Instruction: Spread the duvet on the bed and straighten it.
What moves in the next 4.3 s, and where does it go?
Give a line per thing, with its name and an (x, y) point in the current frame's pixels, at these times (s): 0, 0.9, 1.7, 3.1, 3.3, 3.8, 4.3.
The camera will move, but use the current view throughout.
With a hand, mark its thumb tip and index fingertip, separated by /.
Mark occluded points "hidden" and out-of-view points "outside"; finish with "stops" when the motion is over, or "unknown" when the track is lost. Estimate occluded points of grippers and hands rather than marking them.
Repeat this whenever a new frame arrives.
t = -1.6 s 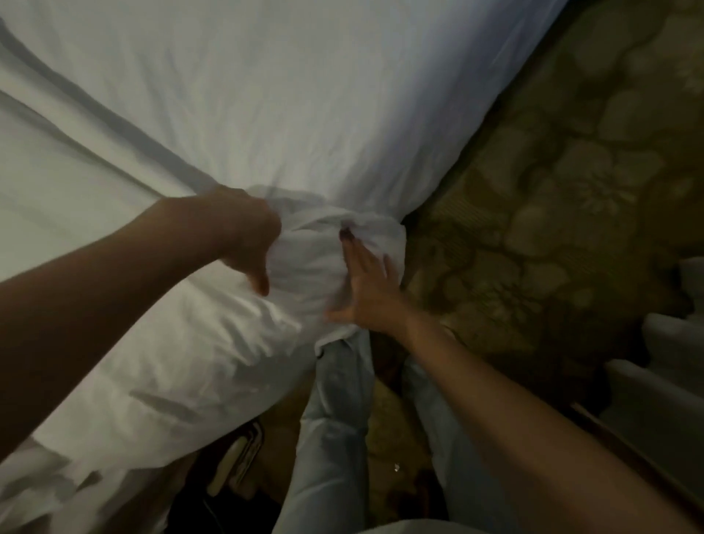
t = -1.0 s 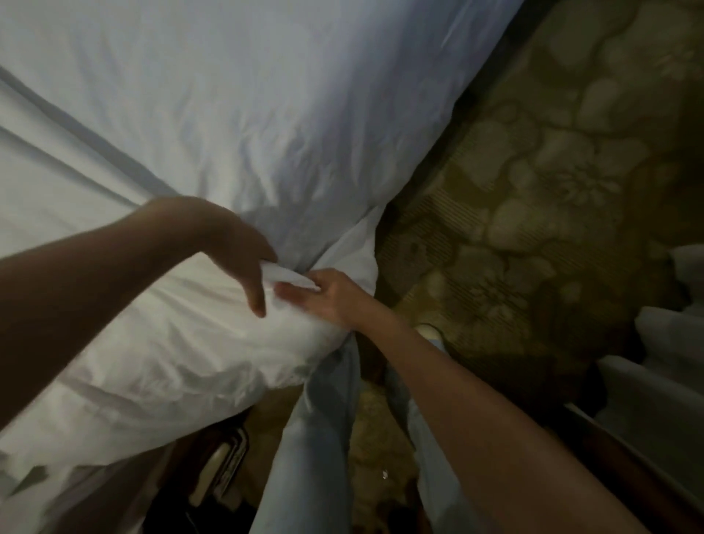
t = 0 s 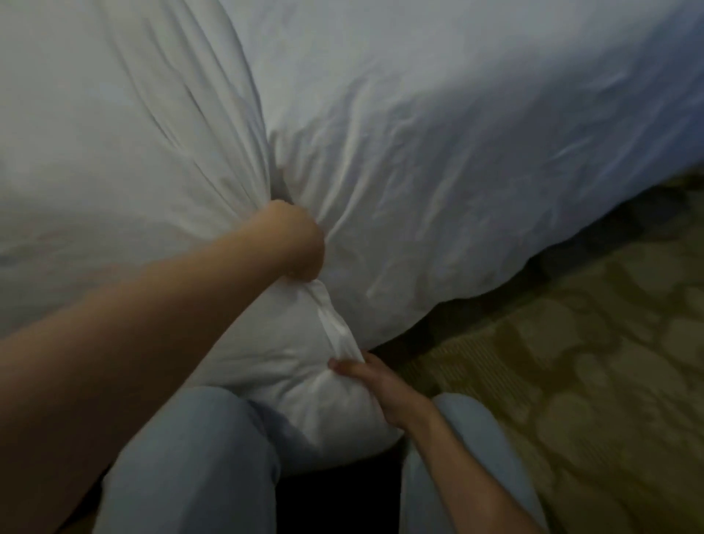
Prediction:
white duvet: (319, 154) (277, 149) (229, 256) outside (201, 14) outside outside
left hand: (316, 267)/(314, 254) (281, 275)/(295, 231) (144, 417)/(104, 422) (2, 112)/(25, 76) (50, 82)/(22, 47) (90, 12)/outside outside
right hand: (323, 367)/(320, 359) (367, 351)/(382, 322) (339, 363)/(352, 347) (104, 81)/(127, 81) (305, 35)/(322, 47) (232, 48)/(232, 64) (209, 27)/(198, 41)

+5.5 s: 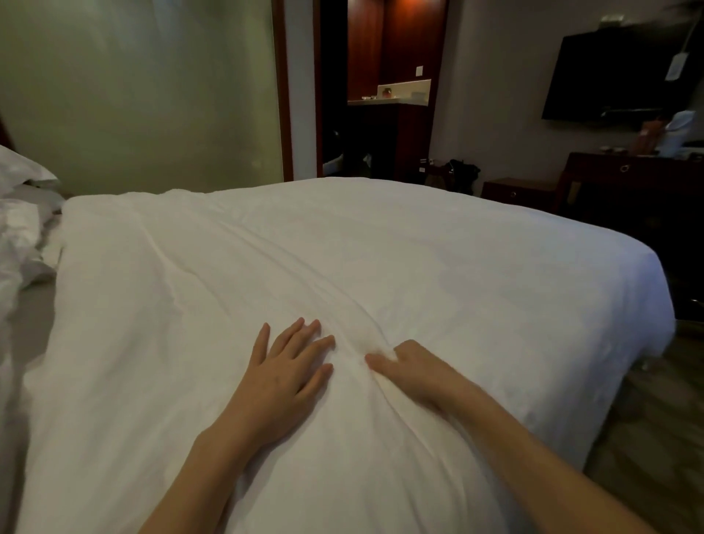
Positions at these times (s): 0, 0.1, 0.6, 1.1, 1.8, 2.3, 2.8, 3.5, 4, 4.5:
white duvet: (352, 286) (351, 283) (331, 285) (285, 238) (254, 252) (274, 247) (283, 256) (311, 250) (342, 295) (355, 336)
left hand: (326, 364)/(337, 330) (327, 359)/(335, 317) (275, 331)/(273, 298) (217, 277)/(204, 256) (187, 282)/(180, 268) (240, 261)/(238, 247) (257, 271)/(253, 256) (214, 274)/(203, 268) (289, 325)/(281, 302) (304, 344)/(299, 319)
right hand: (369, 349)/(384, 363) (375, 336)/(365, 360) (373, 301)/(376, 316) (256, 253)/(283, 258) (260, 243)/(273, 266) (263, 254)/(282, 272) (287, 291)/(286, 308) (235, 259)/(235, 238) (316, 367)/(298, 333) (324, 426)/(334, 380)

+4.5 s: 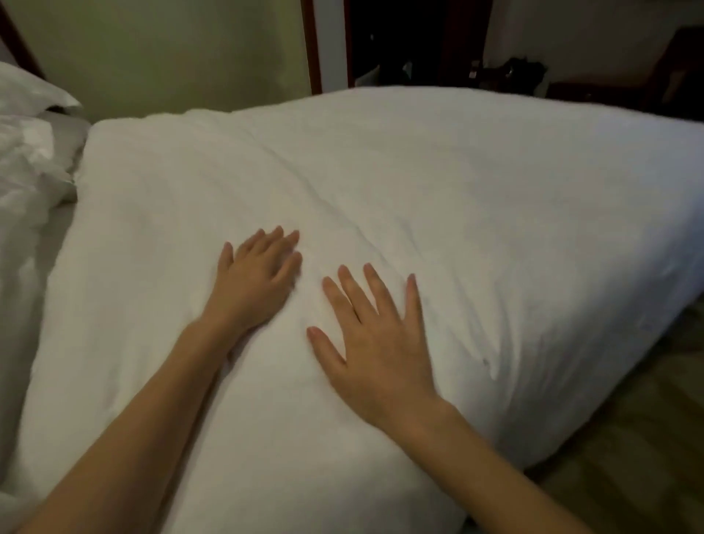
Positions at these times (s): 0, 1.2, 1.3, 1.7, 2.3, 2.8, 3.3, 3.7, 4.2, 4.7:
white duvet: (352, 242) (576, 266) (569, 263) (603, 202) (533, 234) (535, 226) (582, 193) (636, 171) (627, 175) (613, 162)
left hand: (299, 251)/(296, 226) (610, 221)/(601, 201) (621, 217)/(614, 197) (614, 221)/(603, 203) (608, 223)/(596, 207) (611, 221)/(594, 213) (685, 174)/(675, 161) (698, 162)/(691, 150) outside outside
right hand: (309, 328)/(327, 286) (644, 349)/(668, 335) (589, 348)/(607, 330) (651, 288)/(670, 275) (609, 328)/(619, 328) (629, 313)/(625, 331) (668, 267)/(670, 295) outside outside outside

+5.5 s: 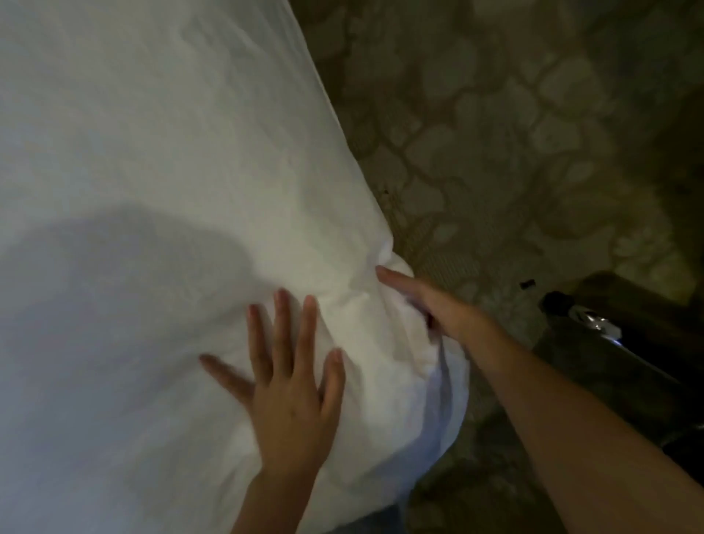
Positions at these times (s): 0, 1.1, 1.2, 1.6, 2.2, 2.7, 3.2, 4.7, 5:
white duvet: (187, 253) (131, 56) (133, 65) outside outside outside outside outside outside
left hand: (327, 351)/(302, 295) (286, 57)/(218, 25) (274, 37)/(204, 2) outside outside outside outside outside outside
right hand: (367, 271)/(375, 279) (332, 62)/(326, 90) (371, 85)/(374, 114) (339, 2)/(355, 11) outside outside outside outside outside

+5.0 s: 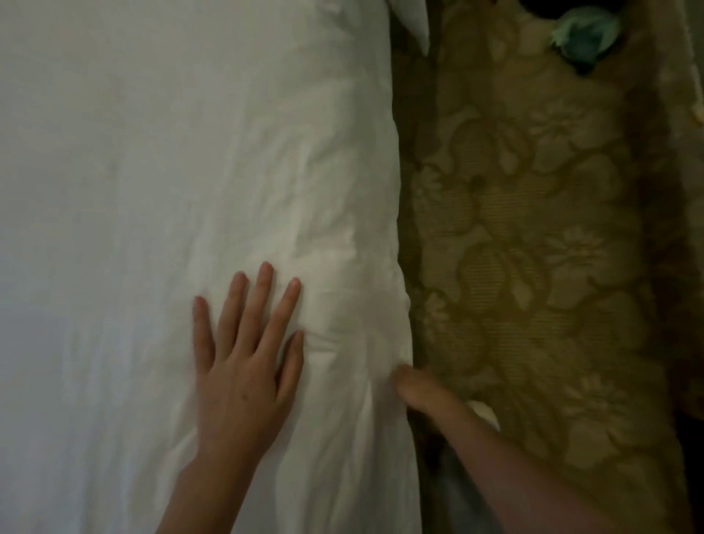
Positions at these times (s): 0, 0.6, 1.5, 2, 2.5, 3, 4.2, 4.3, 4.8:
white duvet: (198, 242) (193, 173) outside outside outside outside outside outside outside
left hand: (292, 333)/(285, 279) (294, 237)/(283, 191) outside outside outside outside outside outside outside
right hand: (389, 354)/(395, 345) (386, 236)/(395, 220) outside/(387, 35) outside outside outside outside outside outside

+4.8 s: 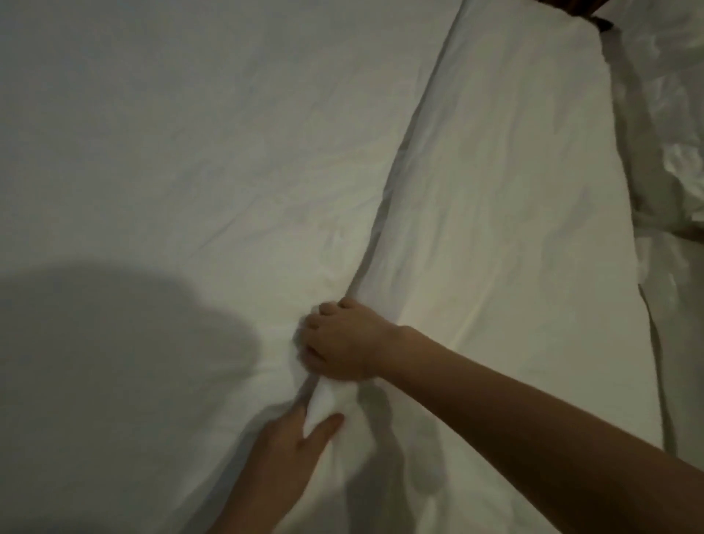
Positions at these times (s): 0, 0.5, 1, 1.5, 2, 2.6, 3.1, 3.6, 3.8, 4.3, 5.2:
white duvet: (330, 253) (303, 396) outside outside outside outside outside outside outside outside outside
left hand: (356, 406)/(326, 393) outside/(277, 533) outside outside outside outside outside outside outside outside outside
right hand: (297, 345)/(307, 336) (275, 485)/(294, 449) outside outside outside outside outside outside outside outside outside

